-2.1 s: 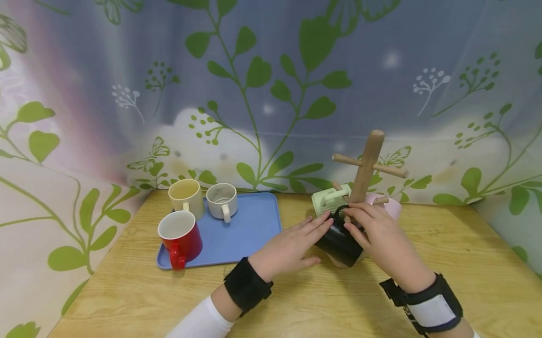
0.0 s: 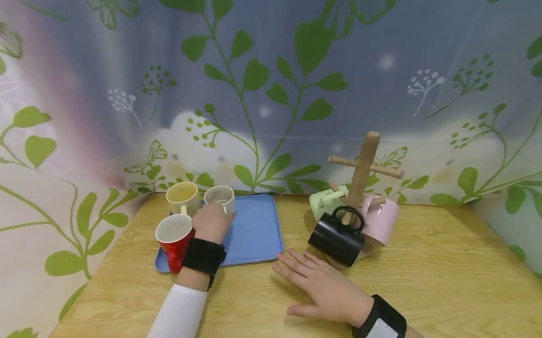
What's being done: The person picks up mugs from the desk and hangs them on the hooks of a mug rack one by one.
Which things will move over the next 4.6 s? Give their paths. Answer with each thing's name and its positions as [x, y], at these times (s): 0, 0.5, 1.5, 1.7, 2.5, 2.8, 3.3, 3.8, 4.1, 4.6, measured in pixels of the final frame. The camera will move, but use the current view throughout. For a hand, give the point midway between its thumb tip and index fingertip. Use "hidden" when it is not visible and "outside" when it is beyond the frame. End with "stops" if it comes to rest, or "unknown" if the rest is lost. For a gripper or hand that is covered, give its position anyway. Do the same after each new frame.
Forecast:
white ribbed mug: [220, 198] [227, 202] [276, 206] [273, 206] [287, 189] [298, 168] [331, 156] [348, 161] [350, 153] [341, 156]
left hand: [229, 213] [226, 207] [259, 193] [258, 195] [274, 181] [287, 159] [317, 152] [335, 164] [341, 170] [346, 170]
right hand: [280, 281] [279, 281] [315, 226] [371, 189] [351, 164] [351, 166] [351, 168] [349, 168] [349, 168] [359, 161]

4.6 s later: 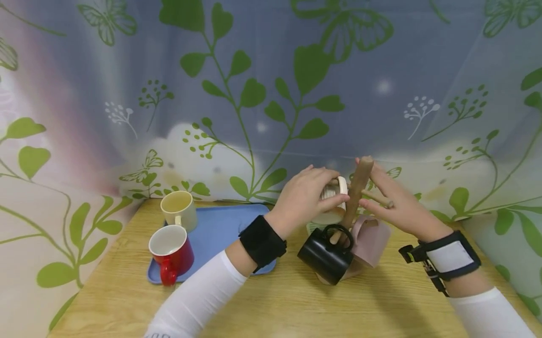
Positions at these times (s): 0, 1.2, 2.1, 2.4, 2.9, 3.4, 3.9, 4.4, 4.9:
blue tray: [216, 238] [216, 238] [216, 238] [216, 238] [216, 238] [216, 238] [211, 240] [224, 238] [240, 237]
wooden mug rack: [354, 197] hidden [353, 206] [353, 209] [357, 199] stops
left hand: [341, 188] [379, 175] [375, 180] [374, 177] [316, 215] [252, 260] [251, 271] [256, 271] [271, 273]
right hand: [354, 180] [340, 218] [346, 227] [348, 228] [345, 229] [275, 268] [254, 279] [260, 284] [271, 281]

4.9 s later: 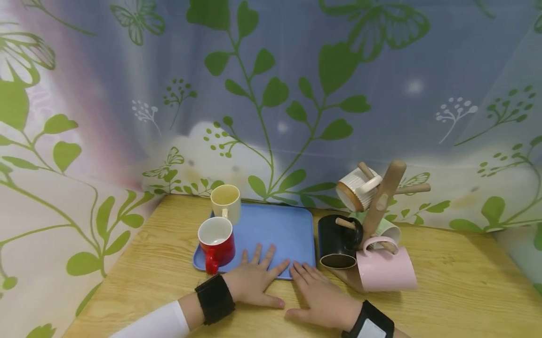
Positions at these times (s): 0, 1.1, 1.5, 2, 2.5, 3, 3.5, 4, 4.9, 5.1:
red mug: [217, 243] [217, 243] [217, 243] [220, 242] [218, 242] [220, 242] [228, 250] [235, 251] [290, 250] [306, 255]
blue tray: [257, 238] [260, 239] [271, 237] stops
left hand: [287, 276] [287, 273] [251, 265] [218, 263] [214, 258] [212, 250] [216, 246] [229, 241] [278, 235] [293, 236]

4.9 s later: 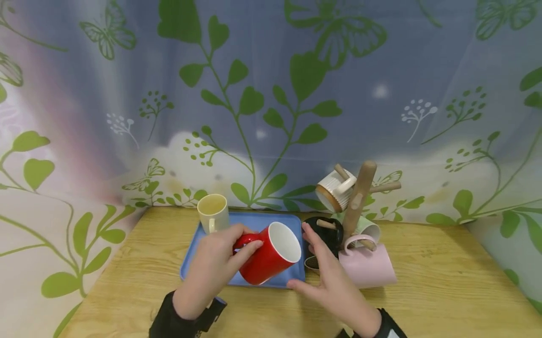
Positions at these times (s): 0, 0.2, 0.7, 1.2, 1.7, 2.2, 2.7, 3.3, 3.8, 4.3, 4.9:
red mug: [269, 253] [284, 257] [315, 255] [369, 238] [374, 231] [374, 233] [360, 234] [352, 228] stops
left hand: [259, 239] [274, 239] [303, 233] [319, 232] [330, 237] [332, 238] [331, 236] [328, 236] [325, 234] unknown
right hand: [293, 248] [302, 247] [321, 244] [373, 229] [381, 222] [380, 223] [369, 232] [359, 234] [364, 241] [367, 232] [359, 230]

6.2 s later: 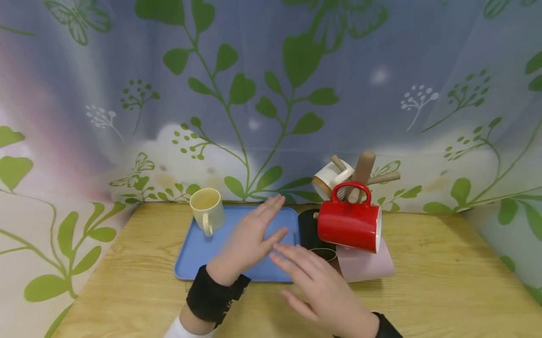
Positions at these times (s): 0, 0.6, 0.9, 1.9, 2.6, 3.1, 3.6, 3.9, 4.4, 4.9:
pale yellow mug: [207, 209] [207, 209] [206, 209] [207, 213] [274, 220] [343, 230] [426, 216] [459, 185] [416, 186] [394, 192]
left hand: [282, 210] [190, 212] [205, 219] [199, 212] [253, 213] [311, 230] [331, 239] [300, 205] [297, 202] [312, 214]
right hand: [278, 266] [264, 282] [263, 284] [265, 282] [297, 257] [341, 246] [429, 237] [452, 189] [416, 189] [392, 193]

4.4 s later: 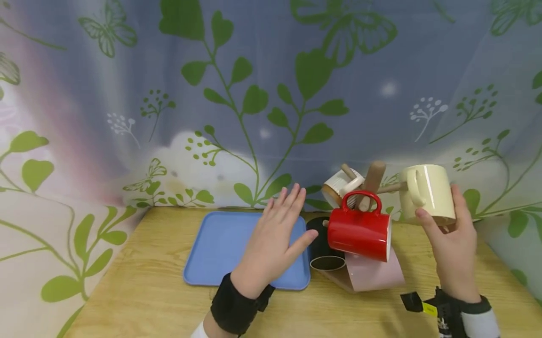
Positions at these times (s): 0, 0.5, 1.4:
pale yellow mug: [426, 194] [403, 200] [396, 202]
left hand: [308, 209] [323, 221] unknown
right hand: [426, 198] [401, 201] [394, 205]

